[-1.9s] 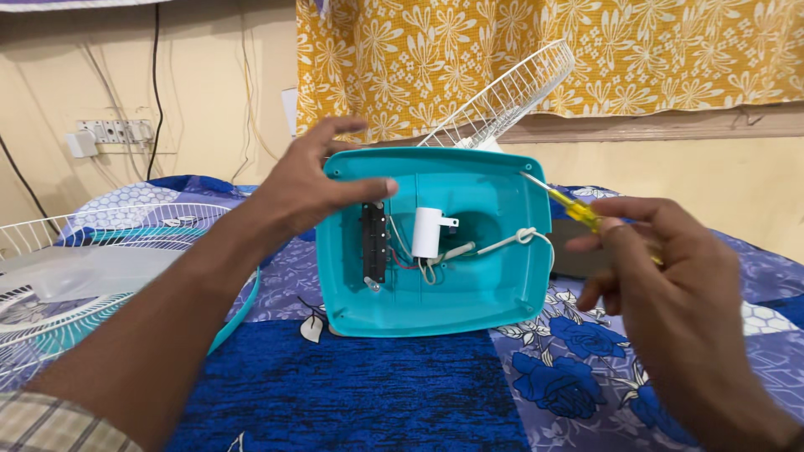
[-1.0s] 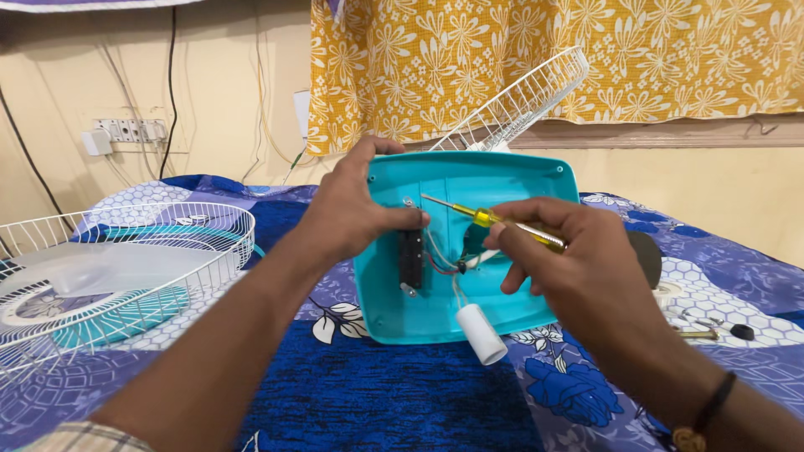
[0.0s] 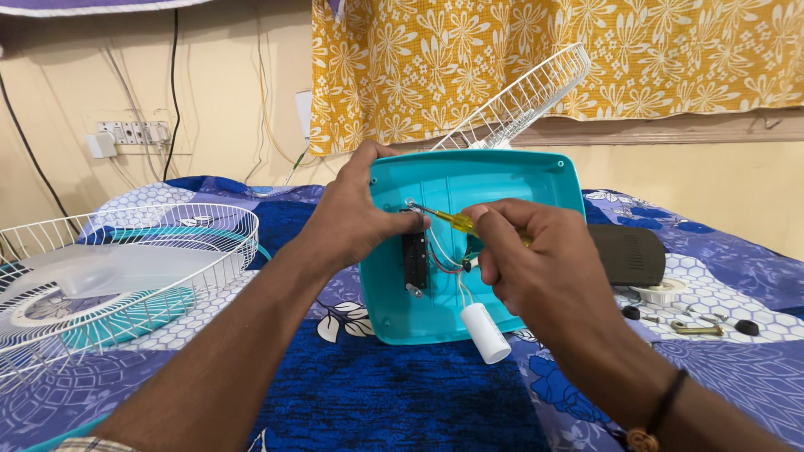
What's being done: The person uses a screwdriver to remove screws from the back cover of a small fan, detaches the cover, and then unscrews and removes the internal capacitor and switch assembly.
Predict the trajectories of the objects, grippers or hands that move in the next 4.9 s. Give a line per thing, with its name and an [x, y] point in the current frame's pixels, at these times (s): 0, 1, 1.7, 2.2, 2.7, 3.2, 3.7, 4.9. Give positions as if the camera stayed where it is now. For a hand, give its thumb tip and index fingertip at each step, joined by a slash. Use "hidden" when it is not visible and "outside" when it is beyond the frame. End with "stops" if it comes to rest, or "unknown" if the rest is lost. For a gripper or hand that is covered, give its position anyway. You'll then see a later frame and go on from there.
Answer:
yellow-handled screwdriver: [465, 222] [439, 203] [441, 204] [483, 235] [463, 237] [460, 222] [459, 191] [464, 235]
right hand: [474, 213]/[465, 246] [447, 199]/[460, 194] [492, 223]/[457, 203] [508, 224]/[506, 248] [480, 235]/[480, 255] [472, 216]/[468, 241] [458, 199]/[450, 193] [479, 226]/[479, 256]

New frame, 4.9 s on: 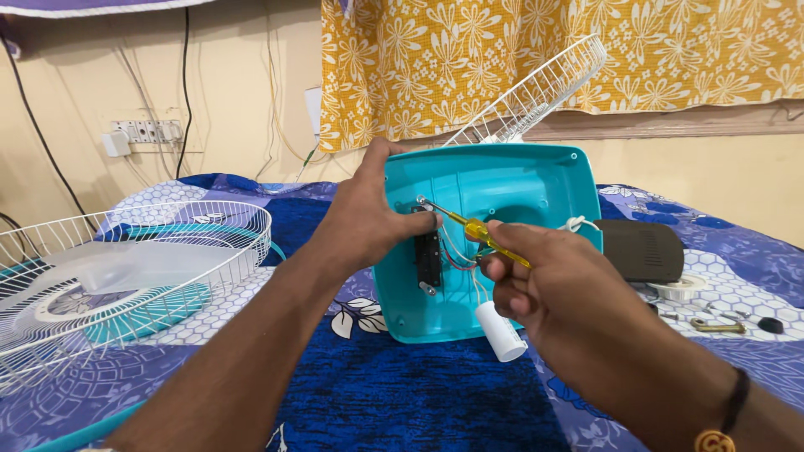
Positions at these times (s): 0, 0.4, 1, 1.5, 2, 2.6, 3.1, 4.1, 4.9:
yellow-handled screwdriver: [477, 231] [474, 236] [475, 229] [465, 204] [485, 217] [479, 234] [474, 226] [439, 208] [480, 235]
right hand: [493, 222]/[493, 253] [491, 226]/[492, 256] [488, 219]/[494, 259] [473, 210]/[469, 202] [485, 219]/[477, 222] [501, 232]/[506, 260] [489, 219]/[498, 259] [494, 233]/[458, 208] [513, 237]/[508, 265]

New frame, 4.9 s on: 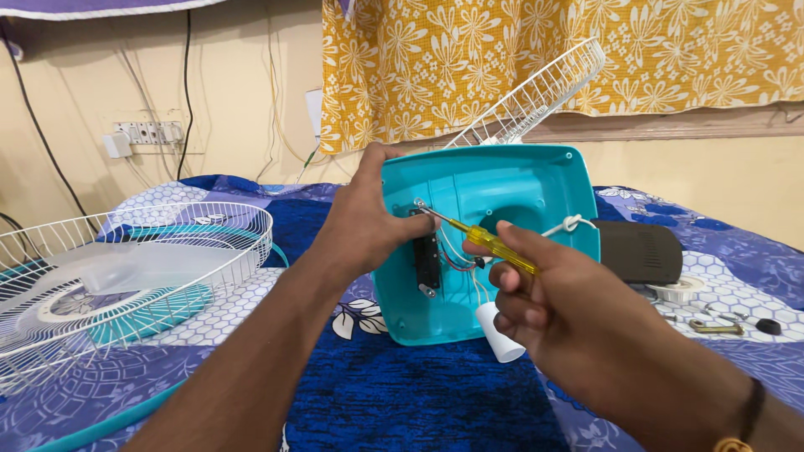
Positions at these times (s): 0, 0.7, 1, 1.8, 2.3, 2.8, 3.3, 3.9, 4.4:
yellow-handled screwdriver: [480, 236] [479, 227] [467, 214] [485, 224] [487, 235] [480, 241] [477, 234] [462, 207] hidden
right hand: [512, 238]/[508, 266] [498, 218]/[499, 250] [470, 205]/[495, 219] [493, 243]/[487, 216] [513, 241]/[502, 255] [507, 248]/[488, 268] [506, 232]/[501, 261] [477, 193]/[489, 218] [480, 254]/[442, 230]

